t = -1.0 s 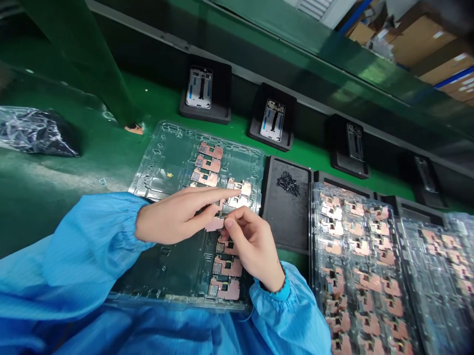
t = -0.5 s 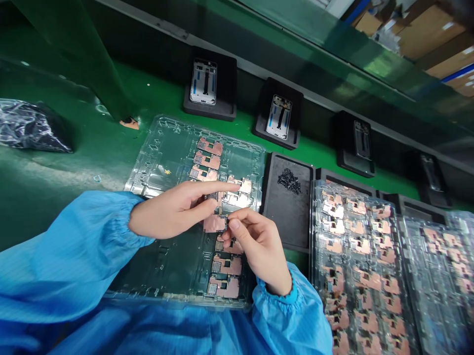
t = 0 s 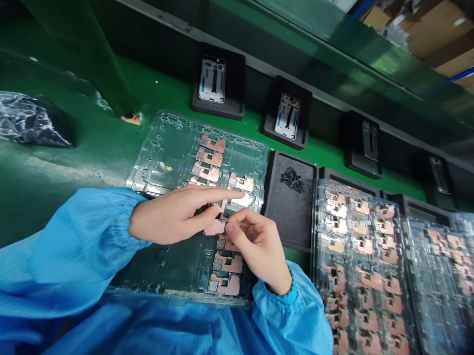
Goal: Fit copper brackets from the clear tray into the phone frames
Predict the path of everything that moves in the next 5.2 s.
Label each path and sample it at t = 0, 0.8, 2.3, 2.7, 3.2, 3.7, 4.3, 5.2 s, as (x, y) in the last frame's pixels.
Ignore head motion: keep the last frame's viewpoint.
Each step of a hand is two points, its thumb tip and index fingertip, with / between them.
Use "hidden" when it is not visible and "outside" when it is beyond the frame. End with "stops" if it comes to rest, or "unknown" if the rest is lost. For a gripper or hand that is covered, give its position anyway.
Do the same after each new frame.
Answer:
copper bracket: (216, 221) (273, 196) (288, 193) (215, 178) (168, 190) (170, 190) (166, 188) hidden
black foam tray with phone frame: (219, 84) (219, 84) (149, 252) (140, 247) (144, 220) (150, 214) (146, 218) hidden
left hand: (221, 206)/(245, 193) (268, 194)/(259, 186) (124, 313)/(131, 305) (165, 212)/(174, 192) (157, 261)/(169, 259) (155, 268)/(167, 265) (159, 261)/(169, 259) unknown
right hand: (223, 222)/(227, 231) (275, 212)/(281, 190) (303, 196)/(294, 185) (224, 177)/(218, 160) (174, 200)/(161, 185) (173, 204)/(161, 188) (167, 203)/(162, 187) (321, 217)/(317, 209)

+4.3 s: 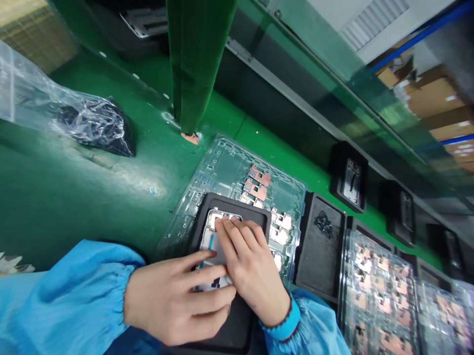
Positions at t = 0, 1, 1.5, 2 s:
right hand: (226, 241)/(218, 219) (362, 279)/(354, 266) (353, 273)/(341, 254) (356, 250)/(334, 245)

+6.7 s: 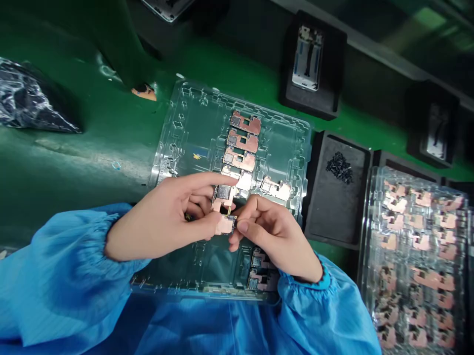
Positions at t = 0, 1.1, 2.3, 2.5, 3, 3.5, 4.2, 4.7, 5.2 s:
copper bracket: (224, 208) (230, 212) (396, 192) (408, 196) (309, 207) (218, 179) (203, 185) stops
black foam tray with phone frame: (174, 15) (174, 15) (254, 79) (219, 210) (202, 245) (197, 238) (193, 226) stops
left hand: (226, 218)/(238, 183) (237, 194)/(224, 194) (248, 134)/(244, 142) (240, 299)/(235, 296) (206, 233)/(207, 206) (207, 272)/(224, 265) (209, 298)/(231, 280) stops
right hand: (236, 221)/(243, 227) (254, 219)/(257, 208) (463, 191)/(400, 176) outside/(413, 191) (335, 210)/(302, 188) (224, 196)/(211, 175) (205, 199)/(196, 184) stops

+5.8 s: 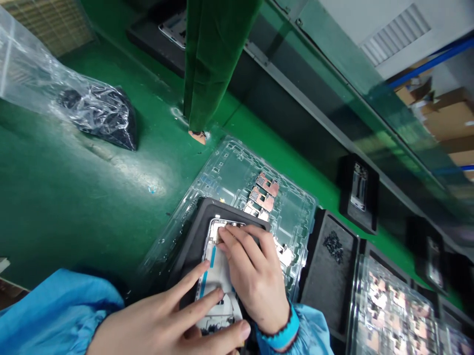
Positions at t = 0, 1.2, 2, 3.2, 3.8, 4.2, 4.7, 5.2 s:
copper bracket: (224, 236) (226, 233) (225, 234) (228, 234) (280, 213) (321, 197) (381, 174) (381, 174)
copper bracket: (284, 254) (284, 254) (284, 254) (284, 254) (284, 254) (284, 254) (284, 254) (299, 279)
black foam tray with phone frame: (216, 279) (218, 266) (220, 273) (222, 306) (290, 255) (328, 225) (371, 193) (371, 193)
left hand: outside/(238, 349) (208, 301)/(220, 304) (209, 343)/(230, 339) (211, 327)/(224, 281) unknown
right hand: (225, 246)/(220, 230) (227, 241)/(221, 230) (227, 249)/(221, 232) (317, 284)/(301, 258) (360, 296)/(349, 286) (342, 267)/(333, 262) (355, 274)/(346, 272) (361, 308)/(343, 304)

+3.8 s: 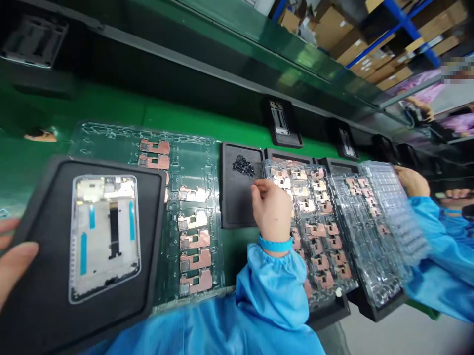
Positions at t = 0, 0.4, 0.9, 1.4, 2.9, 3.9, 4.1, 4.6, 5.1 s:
copper bracket: (143, 160) (160, 128) (185, 84) stops
copper bracket: (193, 194) (193, 194) (193, 194) (196, 201) (173, 224) (169, 227) (170, 229) (173, 231) (172, 232)
black foam tray with phone frame: (136, 184) (162, 145) (189, 104) stops
right hand: (257, 187)/(254, 186) (249, 176)/(246, 177) (249, 175)/(246, 177) (220, 190)/(217, 197) (180, 217)/(178, 221) (175, 223)/(167, 223) (173, 225)/(167, 223) (178, 223)/(175, 223) (176, 224)/(175, 228)

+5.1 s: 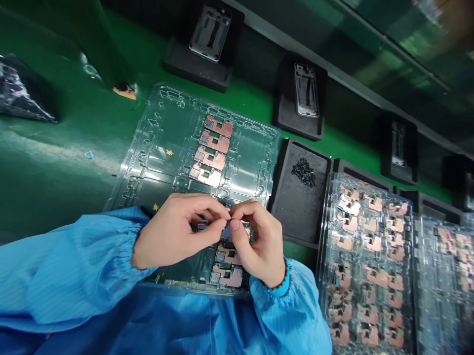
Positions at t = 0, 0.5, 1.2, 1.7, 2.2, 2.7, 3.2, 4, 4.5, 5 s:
copper bracket: (227, 226) (229, 227) (228, 225) (228, 224) (284, 198) (348, 207) (350, 207) (229, 183) (202, 183) (202, 184)
black foam tray with phone frame: (205, 41) (205, 41) (205, 41) (205, 41) (205, 41) (261, 33) (192, 223) (163, 259) (160, 235) (166, 230)
left hand: (225, 223)/(232, 224) (228, 218)/(234, 220) (228, 215)/(232, 218) (228, 210)/(229, 212) (281, 178)/(270, 172) (233, 85)/(231, 71) (126, 268)/(147, 258) (196, 238)/(211, 228) (190, 266)/(212, 267) (192, 267)/(212, 270)
right hand: (234, 220)/(233, 224) (245, 211)/(234, 218) (238, 213)/(232, 213) (235, 227)/(234, 205) (304, 204)/(288, 183) (381, 211)/(350, 199) (388, 217)/(349, 201) (228, 196)/(226, 183) (201, 195)/(190, 181) (202, 195)/(194, 182)

